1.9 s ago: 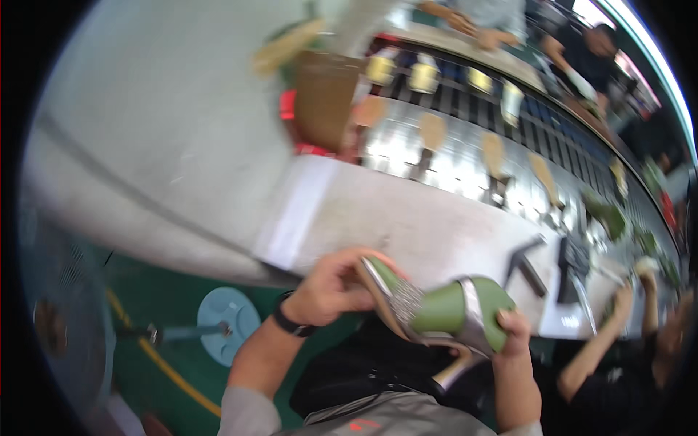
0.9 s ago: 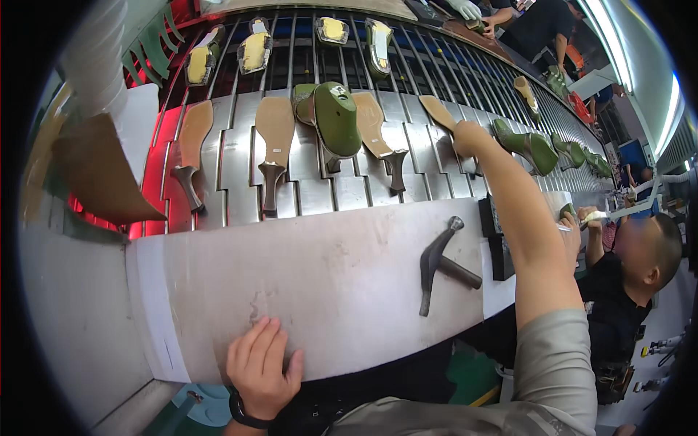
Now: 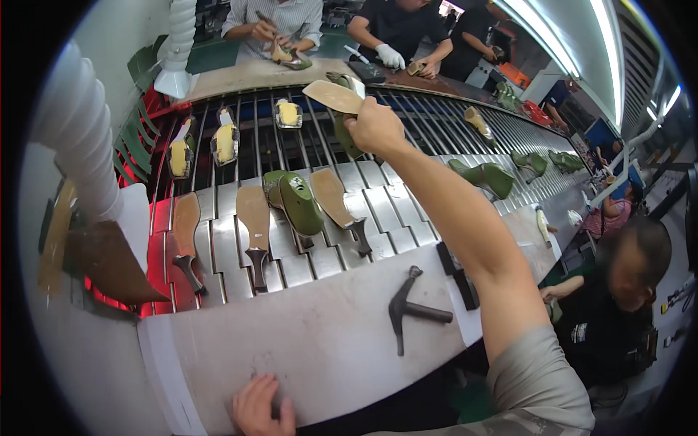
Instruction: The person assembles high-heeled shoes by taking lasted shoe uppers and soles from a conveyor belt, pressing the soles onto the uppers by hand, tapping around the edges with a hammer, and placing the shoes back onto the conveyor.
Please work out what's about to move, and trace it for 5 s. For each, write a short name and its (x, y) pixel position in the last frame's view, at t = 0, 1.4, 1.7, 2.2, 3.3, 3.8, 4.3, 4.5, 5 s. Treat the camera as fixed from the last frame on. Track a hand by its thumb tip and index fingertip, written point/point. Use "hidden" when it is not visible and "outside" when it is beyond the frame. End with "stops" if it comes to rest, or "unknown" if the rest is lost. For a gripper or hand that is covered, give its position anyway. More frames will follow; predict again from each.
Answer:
silver rhinestone shoe upper on green last: (348, 118) (231, 393) (235, 401) (284, 392) outside outside outside outside outside
tan sole with silver high heel: (340, 101) (319, 391) (330, 390) (387, 425) outside outside outside outside outside
left hand: (291, 399)/(276, 383) (173, 416)/(204, 361) (176, 413)/(213, 369) (262, 428)/(268, 363) outside outside outside outside/(342, 423) outside
right hand: (347, 116)/(369, 109) (325, 333)/(328, 346) (348, 363)/(355, 344) (392, 422)/(380, 414) outside outside outside outside outside

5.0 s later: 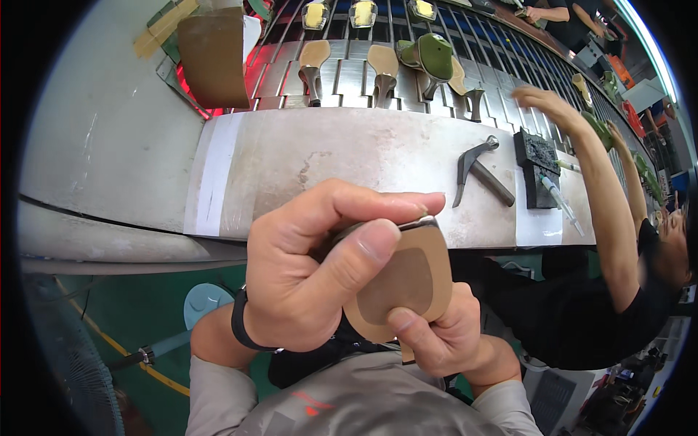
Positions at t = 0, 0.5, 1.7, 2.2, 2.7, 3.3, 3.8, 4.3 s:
silver rhinestone shoe upper on green last: (380, 251) (370, 165) (356, 229) (331, 255) (346, 261) (423, 189) (379, 239) (391, 227)
tan sole with silver high heel: (401, 286) (391, 207) (332, 263) (310, 302) (329, 310) (448, 219) (401, 265) (408, 274)
left hand: (382, 223)/(407, 204) (423, 56)/(418, 85) (349, 328)/(362, 178) (338, 342)/(330, 227) (360, 344)/(347, 239) (378, 185)/(399, 179) (416, 195)/(410, 187) (380, 156)/(417, 188)
right hand: (391, 311)/(395, 329) (388, 267)/(382, 265) (379, 280)/(395, 270) (351, 304)/(378, 302) (368, 298)/(385, 310) (472, 207)/(429, 196) (476, 267)/(417, 236) (425, 308)/(394, 279)

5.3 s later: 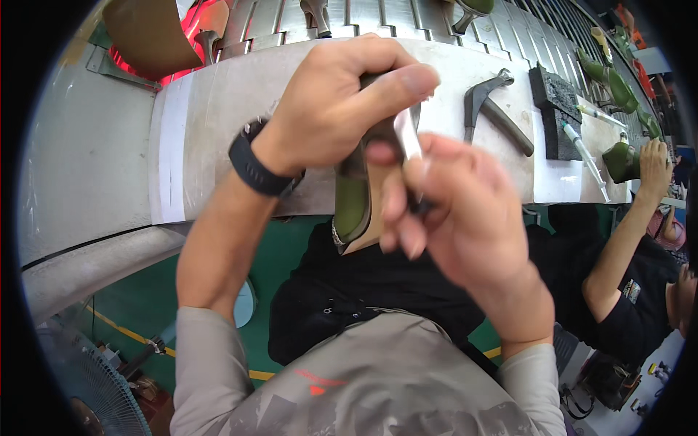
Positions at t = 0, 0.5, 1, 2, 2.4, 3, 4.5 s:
silver rhinestone shoe upper on green last: (354, 180) (378, 167) (376, 172) (350, 138) (328, 152) (330, 160) (342, 133)
tan sole with silver high heel: (387, 180) (421, 153) (420, 156) (356, 112) (334, 182) (328, 196) (366, 192)
left hand: (408, 56)/(416, 92) (430, 51)/(418, 71) (435, 48)/(429, 68) (254, 79)/(274, 62) (325, 205)/(306, 135) (341, 210)/(314, 157) (357, 194)/(354, 132)
right hand: (411, 154)/(373, 156) (453, 82)/(433, 104) (393, 115)/(406, 112) (378, 125)/(394, 80) (341, 189)/(339, 117) (343, 187)/(340, 137) (374, 159)/(369, 106)

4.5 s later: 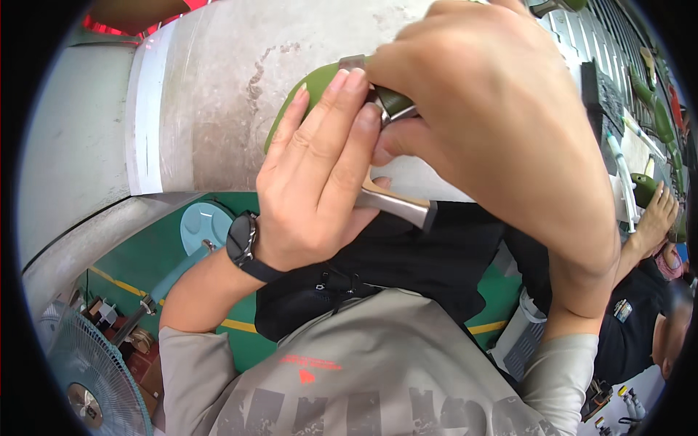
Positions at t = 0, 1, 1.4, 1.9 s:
silver rhinestone shoe upper on green last: (354, 98) (407, 80) (414, 80) (429, 81)
tan sole with silver high heel: (378, 180) (413, 125) (416, 130) (425, 131)
dark metal shoemaker's hammer: hidden (527, 91) (551, 224) (455, 226)
left hand: (366, 174)/(372, 99) (415, 121)/(414, 35) (400, 130)/(410, 37) (406, 82)/(423, 40)
right hand: (394, 139)/(397, 66) (541, 114)/(541, 69) (502, 202)/(542, 148) (405, 211)/(427, 166)

